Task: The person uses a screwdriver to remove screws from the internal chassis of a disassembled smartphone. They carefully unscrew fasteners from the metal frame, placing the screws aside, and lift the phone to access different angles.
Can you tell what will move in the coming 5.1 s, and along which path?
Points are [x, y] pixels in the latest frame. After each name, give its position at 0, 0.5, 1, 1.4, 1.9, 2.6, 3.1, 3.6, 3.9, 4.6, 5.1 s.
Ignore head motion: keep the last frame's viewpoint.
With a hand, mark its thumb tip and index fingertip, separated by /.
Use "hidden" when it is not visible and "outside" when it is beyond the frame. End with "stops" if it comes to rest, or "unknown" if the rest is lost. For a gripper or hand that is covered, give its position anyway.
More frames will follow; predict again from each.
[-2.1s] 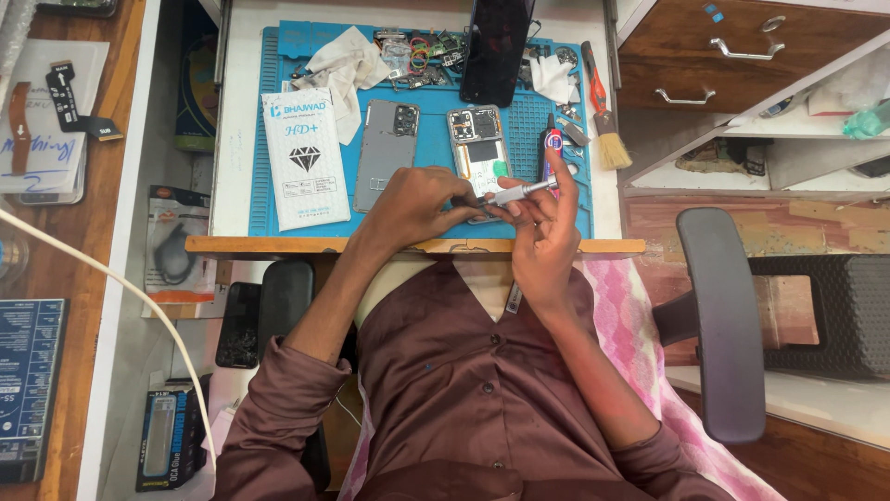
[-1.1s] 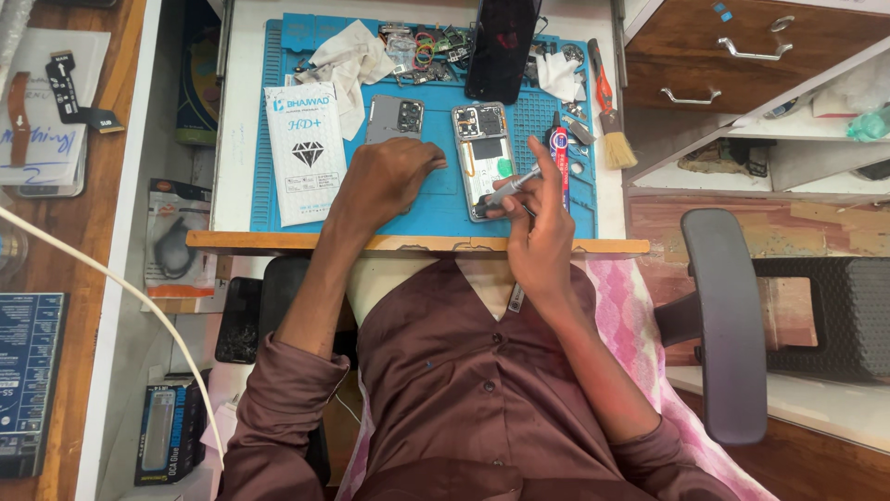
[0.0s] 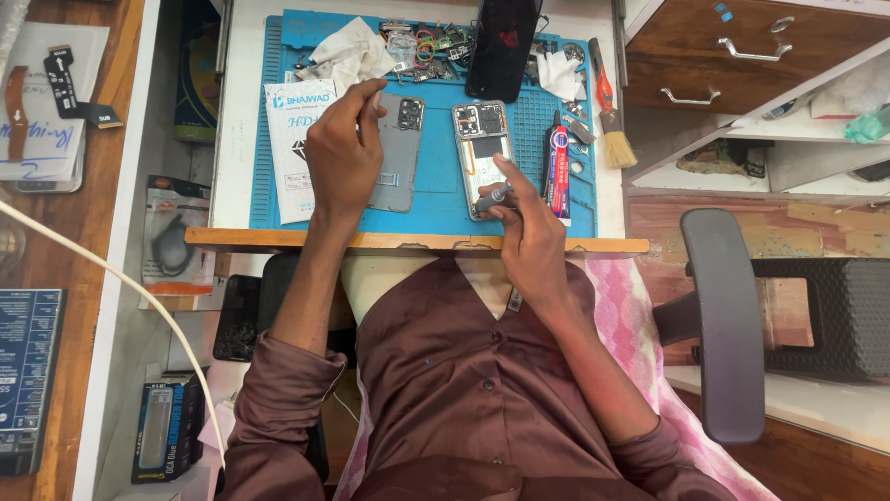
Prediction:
silver precision screwdriver: [494, 196] [510, 186] [511, 186] [514, 185] [522, 183] [522, 184] [521, 182] [510, 186] [492, 195] [485, 196] [477, 202]
left hand: [375, 97]/[381, 82] [399, 109]/[402, 100] [449, 181]/[445, 167] [476, 222]/[470, 207] [473, 209]/[468, 200] [473, 211]/[468, 200] [459, 192]/[458, 172] [443, 163]/[436, 156] [440, 159]/[433, 151] stops
right hand: [515, 208]/[503, 155] [510, 195]/[535, 140] [511, 196]/[537, 139] [511, 193]/[545, 138] [519, 190]/[560, 139] [519, 189]/[561, 139] [514, 187]/[556, 138] [499, 188]/[535, 140] [495, 205]/[492, 158] [495, 209]/[477, 168] [501, 217]/[476, 168]

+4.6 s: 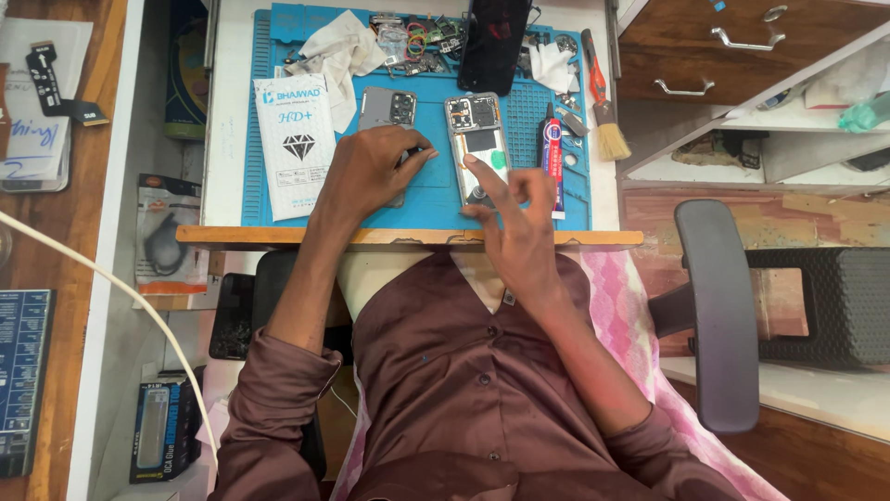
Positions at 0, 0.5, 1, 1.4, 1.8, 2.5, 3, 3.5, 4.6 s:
silver precision screwdriver: [478, 192] [471, 198] [487, 192] [487, 194] [471, 195] [284, 85] [306, 92] [405, 118] [302, 99]
opened smartphone chassis: [477, 149] [477, 149] [477, 149] [477, 149] [477, 149] [477, 149] [542, 112] [458, 134] [371, 86]
left hand: [433, 156]/[425, 149] [430, 155]/[423, 147] [290, 83]/[278, 36] [333, 81]/[337, 62] [447, 192]/[448, 170] [274, 76]/[299, 79] [290, 78]/[324, 90] [441, 137]/[418, 130] [357, 93]/[321, 101]
right hand: [490, 205]/[470, 163] [496, 213]/[469, 163] [478, 205]/[487, 157] [484, 201]/[486, 157] [473, 208]/[468, 160] [448, 190]/[522, 124] [530, 156]/[591, 77] [452, 175]/[498, 106] [520, 160]/[555, 131]

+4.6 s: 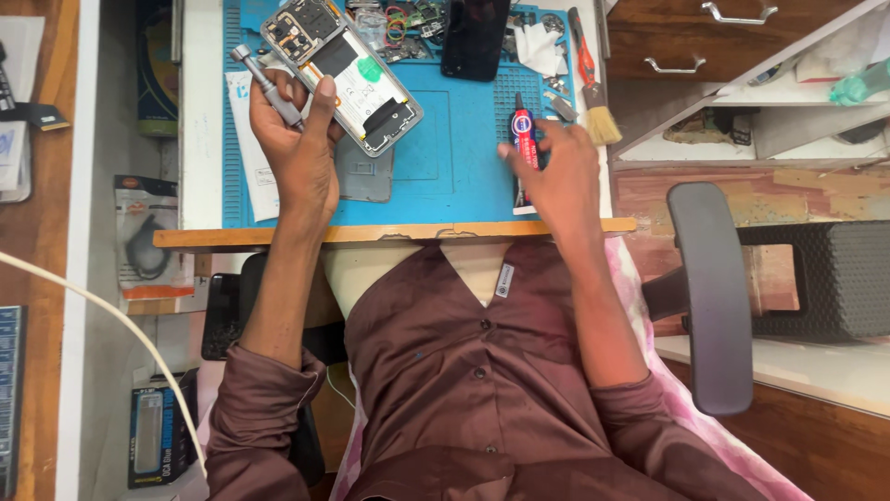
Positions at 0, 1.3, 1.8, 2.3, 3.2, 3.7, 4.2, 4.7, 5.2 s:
silver precision screwdriver: [271, 90] [221, 92] [140, 121] [94, 147] [107, 126] [162, 63] [232, 64] [282, 65] [288, 71]
opened smartphone chassis: [342, 75] [299, 62] [193, 62] [122, 52] [132, 37] [149, 18] [151, 60] [113, 74] [157, 88]
white screen protector package: [259, 156] [259, 156] [259, 156] [278, 83] [299, 9] [281, 44] stops
left hand: [329, 82]/[292, 91] [273, 75]/[238, 77] [181, 86]/[147, 89] [140, 95]/[96, 113] [147, 79]/[106, 98] [221, 68]/[183, 53] [170, 87]/[164, 83] [130, 95]/[108, 92] [120, 96]/[90, 65]
right hand: [506, 147]/[542, 115] [481, 22]/[487, 8] [436, 34]/[451, 28] [280, 96]/[287, 81] [330, 33]/[355, 24] [165, 82]/[162, 49] outside/[283, 4] [274, 90]/[267, 21] [273, 85]/[283, 18]

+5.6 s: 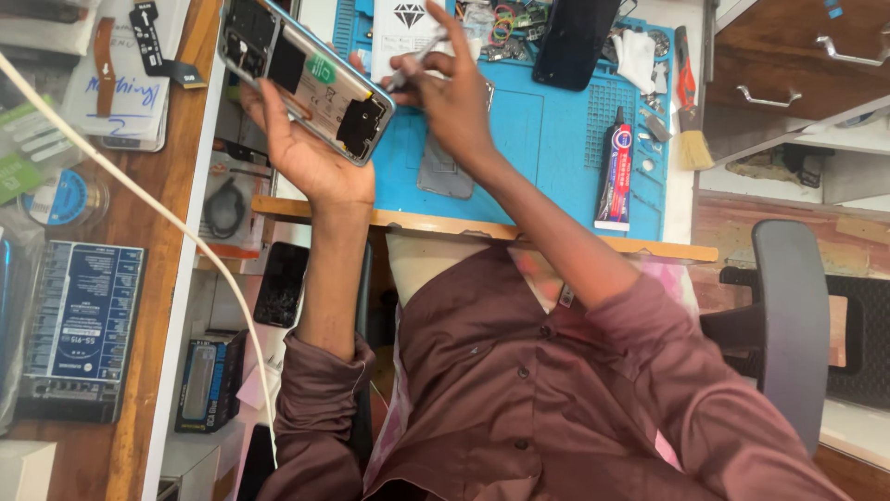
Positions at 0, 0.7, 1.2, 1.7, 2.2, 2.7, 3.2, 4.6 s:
silver precision screwdriver: [412, 64] [532, 167] [525, 177] [526, 179] [530, 188] [507, 193] stops
opened smartphone chassis: [306, 77] [462, 129] [469, 131] [467, 135] [463, 134] [445, 136] [443, 134] [450, 132]
left hand: [257, 92]/[247, 54] [410, 110]/[470, 71] [419, 114]/[475, 71] [419, 117]/[473, 74] [414, 117]/[466, 74] [399, 119]/[440, 76] [397, 119]/[437, 76] [401, 120]/[444, 71]
right hand: [409, 60]/[437, 2] [524, 173]/[563, 107] [518, 188]/[560, 118] [516, 187]/[560, 121] [512, 194]/[570, 136] [505, 209]/[529, 156] [493, 213]/[521, 163] [495, 215]/[518, 163]

